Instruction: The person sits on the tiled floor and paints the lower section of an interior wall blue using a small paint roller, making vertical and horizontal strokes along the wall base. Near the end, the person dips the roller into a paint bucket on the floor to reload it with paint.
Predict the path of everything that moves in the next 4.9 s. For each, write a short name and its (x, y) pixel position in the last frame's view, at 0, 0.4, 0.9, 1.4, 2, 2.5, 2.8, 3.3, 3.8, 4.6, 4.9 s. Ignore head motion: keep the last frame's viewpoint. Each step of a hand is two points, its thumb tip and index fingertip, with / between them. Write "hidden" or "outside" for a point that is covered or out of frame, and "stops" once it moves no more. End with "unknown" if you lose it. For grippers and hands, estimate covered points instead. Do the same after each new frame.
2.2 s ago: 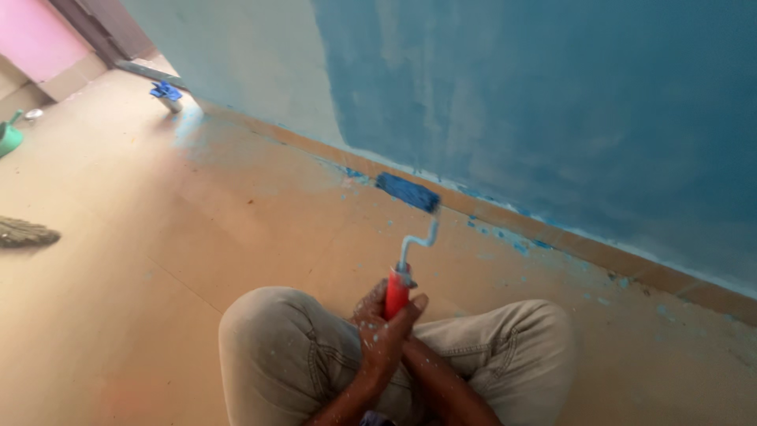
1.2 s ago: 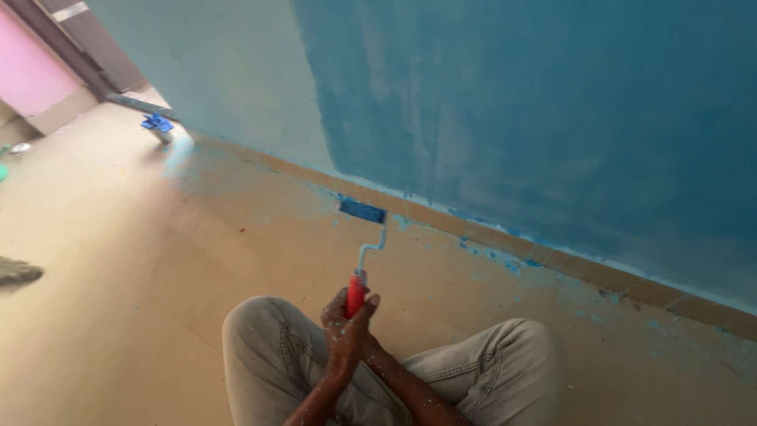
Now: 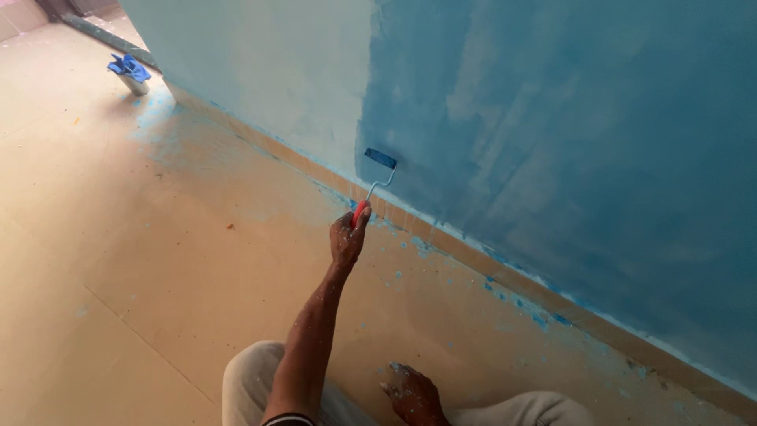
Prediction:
small blue paint roller with red handle: (380, 183) (383, 174) (392, 126) (389, 117) (443, 241) (459, 228) (455, 235) (464, 208) (459, 207) (466, 195) (467, 195)
left hand: (370, 203)/(363, 224) (372, 193)/(367, 212) (377, 160)/(378, 180) (374, 154)/(376, 174) (426, 278)/(425, 279) (439, 258)/(435, 263) (432, 260)/(439, 255) (441, 249)/(445, 253) (438, 242)/(443, 236) (445, 231)/(451, 220) (446, 227)/(451, 213)
right hand: (383, 383)/(395, 366) (376, 382)/(387, 368) (374, 384)/(384, 376) (368, 380)/(376, 373) (431, 270)/(422, 265) (433, 251)/(435, 269) (429, 253)/(436, 273) (436, 245)/(446, 264) (432, 237)/(442, 256) (439, 225)/(449, 244) (439, 220)/(450, 240)

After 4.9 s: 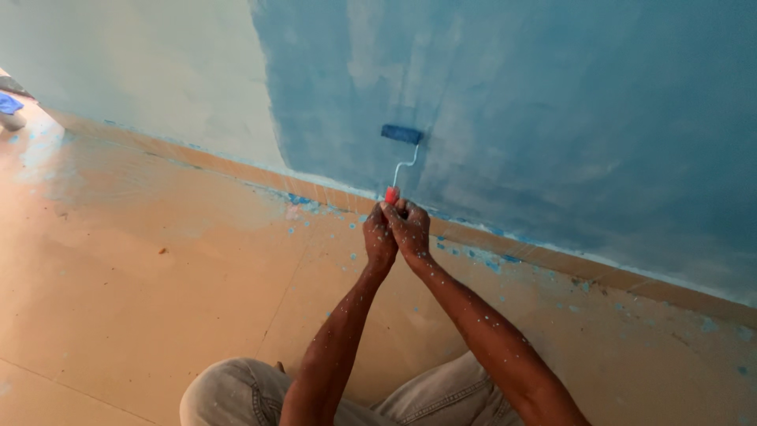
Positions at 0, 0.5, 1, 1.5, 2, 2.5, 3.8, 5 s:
small blue paint roller with red handle: (403, 163) (412, 126) (421, 134) (407, 104) (398, 99) (409, 107) (369, 136) (372, 106)
left hand: (390, 199)/(393, 184) (408, 187)/(410, 173) (424, 177)/(424, 161) (425, 155)/(432, 148) (418, 150)/(424, 138) (423, 149)/(424, 135) (361, 174)/(358, 161) (367, 148)/(371, 143)
right hand: (382, 193)/(397, 211) (398, 187)/(411, 203) (413, 174)/(423, 184) (414, 163)/(421, 169) (410, 156)/(419, 165) (412, 150)/(422, 159) (345, 165)/(359, 182) (354, 143)/(368, 160)

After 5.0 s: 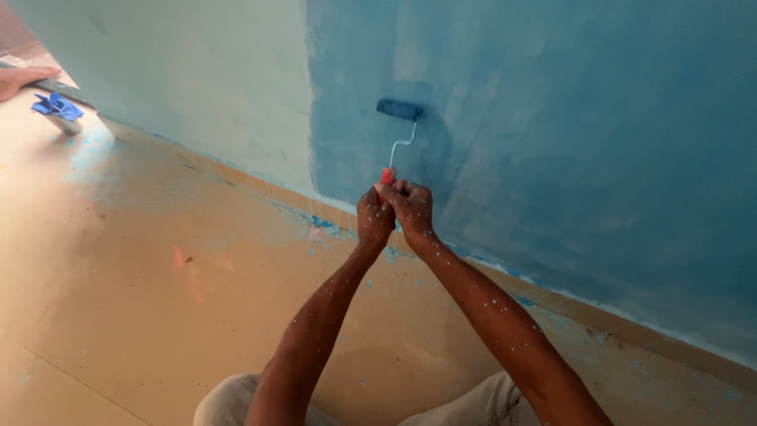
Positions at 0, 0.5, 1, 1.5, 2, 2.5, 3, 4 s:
small blue paint roller with red handle: (400, 142) (398, 111) (397, 94) (400, 102) (401, 73) (399, 118) (395, 100) (436, 36)
left hand: (391, 180)/(395, 175) (388, 169)/(390, 168) (388, 152)/(392, 153) (392, 146)/(395, 156) (394, 130)/(398, 135) (389, 165)/(389, 159) (374, 144)/(374, 132) (411, 106)/(409, 99)
right hand: (380, 175)/(391, 192) (376, 166)/(387, 185) (375, 148)/(387, 167) (377, 138)/(389, 157) (378, 125)/(392, 145) (375, 154)/(383, 172) (362, 132)/(373, 155) (400, 100)/(407, 123)

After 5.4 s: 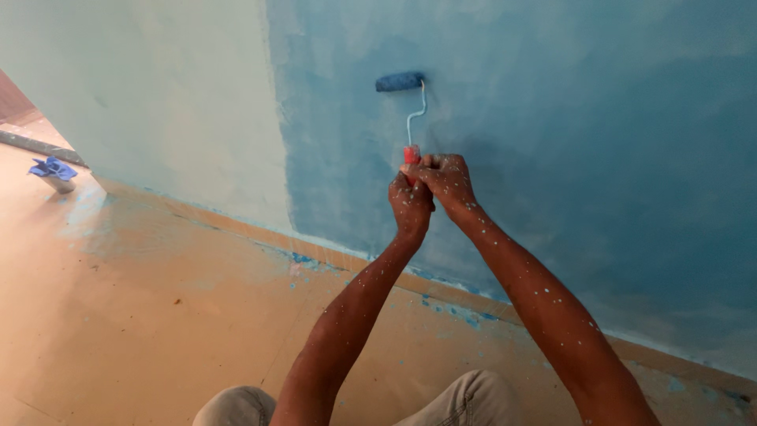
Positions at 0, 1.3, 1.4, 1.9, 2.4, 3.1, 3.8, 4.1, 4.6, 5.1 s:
small blue paint roller with red handle: (414, 115) (381, 154) (388, 138) (391, 162) (394, 179) (397, 207) (416, 172) (410, 215) (416, 227) (412, 232)
left hand: (421, 175)/(427, 182) (364, 197)/(362, 190) (372, 189)/(370, 186) (381, 210)/(378, 208) (386, 225)/(384, 224) (387, 240)/(382, 239) (402, 224)/(403, 216) (398, 244)/(400, 243) (406, 263)/(407, 257) (404, 273)/(404, 262)
right hand: (410, 178)/(422, 189) (353, 188)/(361, 203) (361, 186)/(369, 201) (367, 205)/(376, 219) (372, 220)/(382, 233) (374, 232)/(380, 244) (397, 216)/(403, 229) (396, 235)/(402, 255) (399, 249)/(405, 266) (397, 260)/(403, 278)

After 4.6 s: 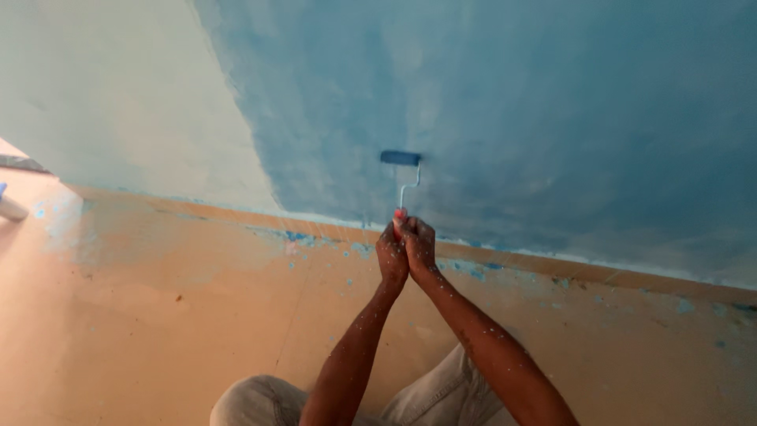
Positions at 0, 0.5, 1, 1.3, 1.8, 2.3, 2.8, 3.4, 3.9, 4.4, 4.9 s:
small blue paint roller with red handle: (408, 186) (405, 192) (408, 184) (403, 222) (409, 221) (418, 219) (419, 210) (403, 253) (363, 265) (376, 262) (381, 258)
left hand: (403, 224)/(404, 217) (402, 234)/(402, 223) (397, 234)/(397, 224) (396, 255)/(396, 251) (402, 259)/(399, 253) (406, 261)/(406, 253) (410, 260)/(409, 246) (405, 289)/(400, 286) (378, 311)/(374, 305) (384, 305)/(382, 294) (388, 289)/(389, 294)
right hand: (393, 212)/(402, 229) (393, 224)/(402, 240) (393, 218)/(403, 235) (390, 242)/(393, 255) (395, 245)/(401, 261) (404, 248)/(408, 262) (406, 243)/(416, 260) (392, 278)/(389, 280) (367, 292)/(354, 303) (376, 282)/(369, 289) (381, 275)/(376, 286)

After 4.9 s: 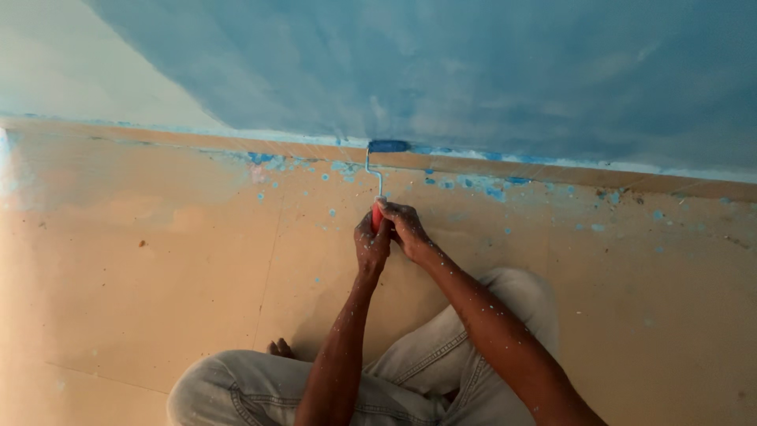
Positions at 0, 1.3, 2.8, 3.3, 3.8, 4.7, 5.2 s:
small blue paint roller with red handle: (376, 173) (375, 167) (367, 156) (366, 162) (369, 153) (398, 150) (402, 143)
left hand: (387, 209)/(390, 213) (384, 202)/(386, 210) (382, 195)/(386, 197) (369, 208)/(361, 205) (359, 203)/(353, 197) (383, 199)/(386, 205) (400, 196)/(399, 198)
right hand: (376, 196)/(372, 208) (372, 194)/(373, 206) (371, 190)/(371, 196) (357, 199)/(354, 205) (356, 185)/(352, 199) (388, 186)/(384, 185) (395, 184)/(394, 186)

